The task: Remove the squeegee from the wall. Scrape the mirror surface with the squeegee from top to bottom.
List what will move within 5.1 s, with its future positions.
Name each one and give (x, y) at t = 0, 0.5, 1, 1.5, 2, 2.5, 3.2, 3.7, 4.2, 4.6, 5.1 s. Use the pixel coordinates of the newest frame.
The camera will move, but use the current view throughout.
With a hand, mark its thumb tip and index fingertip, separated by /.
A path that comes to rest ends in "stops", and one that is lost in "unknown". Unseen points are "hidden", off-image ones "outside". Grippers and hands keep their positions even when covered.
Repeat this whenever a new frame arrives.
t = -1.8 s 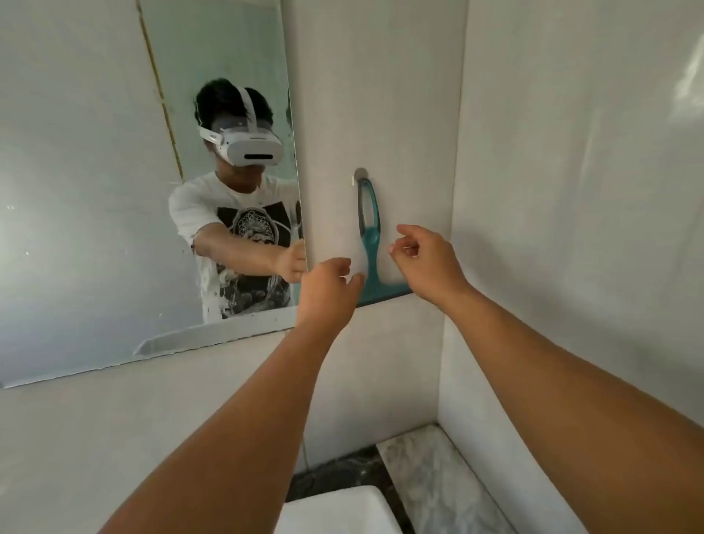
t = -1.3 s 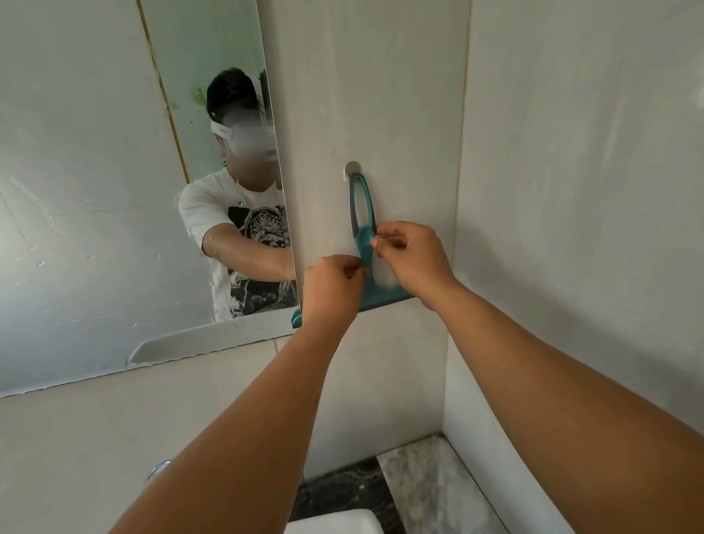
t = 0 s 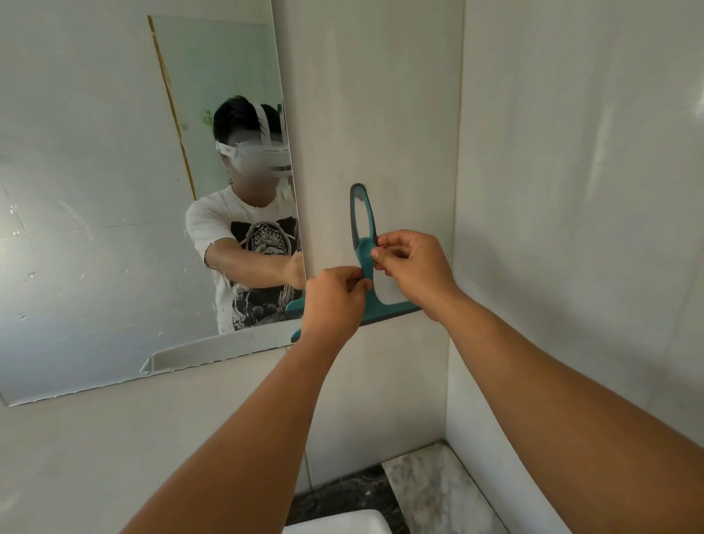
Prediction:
teal squeegee: (367, 270) (333, 323) (176, 416) (55, 486) outside (34, 270) outside outside outside outside outside
left hand: (366, 278)/(374, 279) (332, 331)/(340, 337) (165, 436)/(177, 445) (29, 488)/(67, 482) outside outside outside outside outside outside outside
right hand: (374, 249)/(375, 241) (339, 296)/(348, 270) (202, 405)/(165, 373) (120, 456)/(68, 439) (85, 434)/(54, 397) (102, 297)/(91, 253) outside outside outside outside outside

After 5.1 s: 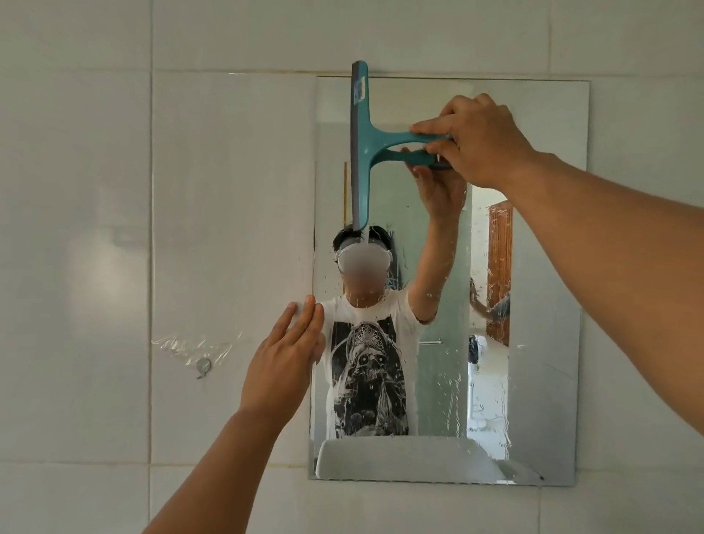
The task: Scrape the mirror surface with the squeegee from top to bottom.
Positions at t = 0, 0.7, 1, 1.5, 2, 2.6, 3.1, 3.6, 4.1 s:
teal squeegee: (396, 138) (491, 137) (509, 142) (541, 155) (550, 186) (515, 249) (445, 258) (396, 255) (364, 259)
left hand: (310, 351)/(317, 306) (305, 348)/(316, 306) (300, 351)/(316, 307) (300, 352)/(315, 308) (304, 347)/(313, 306) (306, 344)/(313, 304) (309, 347)/(316, 306) (311, 345)/(314, 306) (315, 356)/(324, 332)
right hand: (432, 138)/(414, 122) (525, 147)/(513, 126) (545, 154)/(531, 132) (572, 177)/(565, 149) (568, 219)/(574, 194) (487, 260)/(483, 267) (417, 257)/(406, 269) (372, 253)/(346, 263) (344, 264)/(322, 281)

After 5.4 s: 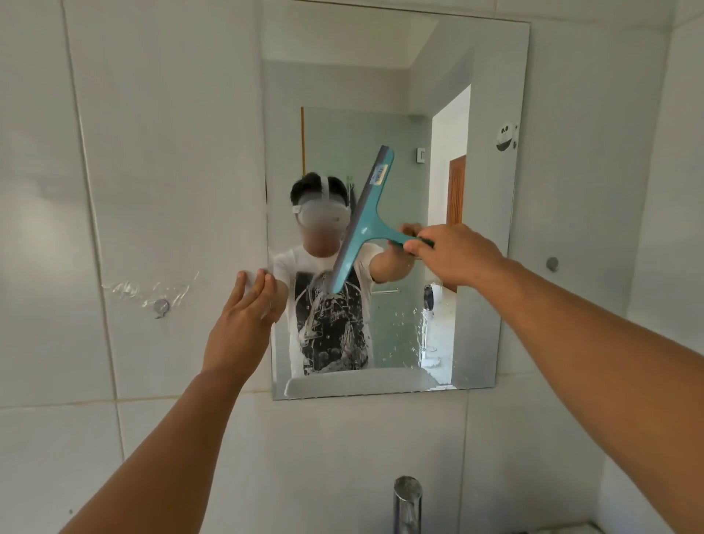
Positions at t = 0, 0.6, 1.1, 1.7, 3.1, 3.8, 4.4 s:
teal squeegee: (386, 233) (477, 236) (500, 272) (473, 315) (318, 338) (325, 381) (380, 387)
left hand: (263, 310)/(271, 276) (264, 312)/(268, 276) (265, 313)/(272, 276) (271, 322)/(269, 286) (276, 217)/(279, 184) (278, 218)/(280, 187) (275, 255)/(277, 223)
right hand: (407, 238)/(411, 241) (498, 241)/(499, 244) (513, 286)/(518, 313) (463, 327)/(444, 348) (306, 344)/(280, 357) (329, 398)/(335, 418) (396, 390)/(414, 398)

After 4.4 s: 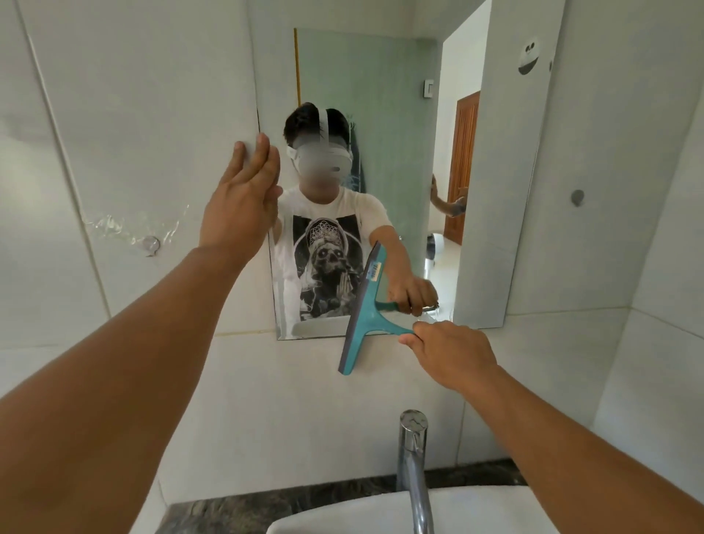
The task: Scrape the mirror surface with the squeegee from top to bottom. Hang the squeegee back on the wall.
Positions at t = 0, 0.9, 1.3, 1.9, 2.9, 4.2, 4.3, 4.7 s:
teal squeegee: (387, 327) (413, 320) (441, 315) (461, 314) (500, 343) (564, 448) (574, 462) (598, 502)
left hand: (272, 185)/(272, 147) (295, 298)/(288, 256) (298, 296)/(288, 258) (299, 295)/(288, 257) (290, 299)/(287, 259) (428, 377)/(421, 333) (472, 405)/(467, 358) (568, 493)/(572, 455)
right hand: (404, 329)/(421, 337) (427, 320)/(443, 320) (458, 316)/(470, 317) (479, 316)/(494, 322) (514, 355)/(532, 377) (591, 455)/(606, 442) (599, 466)/(618, 448) (634, 513)/(656, 470)

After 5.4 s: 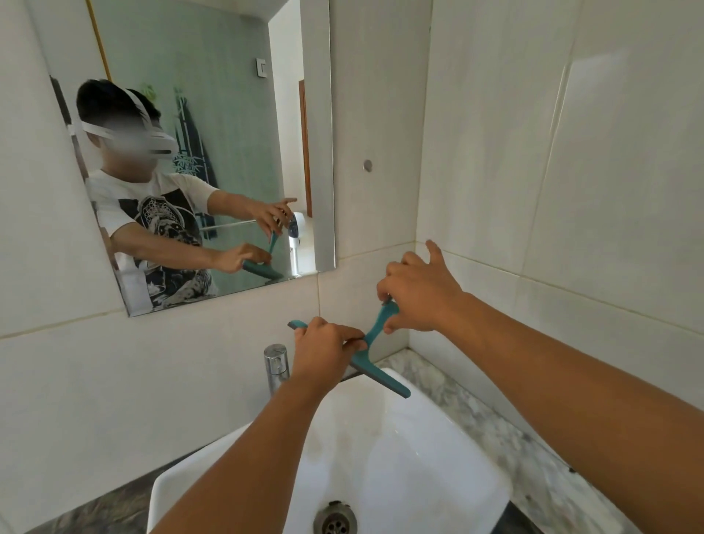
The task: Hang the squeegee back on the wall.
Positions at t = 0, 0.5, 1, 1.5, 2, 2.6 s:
teal squeegee: (371, 336) (367, 298) (383, 284) (382, 234) (378, 217) (375, 222)
left hand: (360, 335)/(365, 332) (362, 308)/(364, 307) (381, 295)/(379, 294) (383, 246)/(381, 246) (382, 228)/(380, 230) (375, 235)/(374, 234)
right hand: (381, 327)/(385, 301) (385, 296)/(393, 285) (386, 284)/(384, 283) (384, 234)/(381, 235) (382, 218)/(378, 217) (382, 225)/(377, 226)

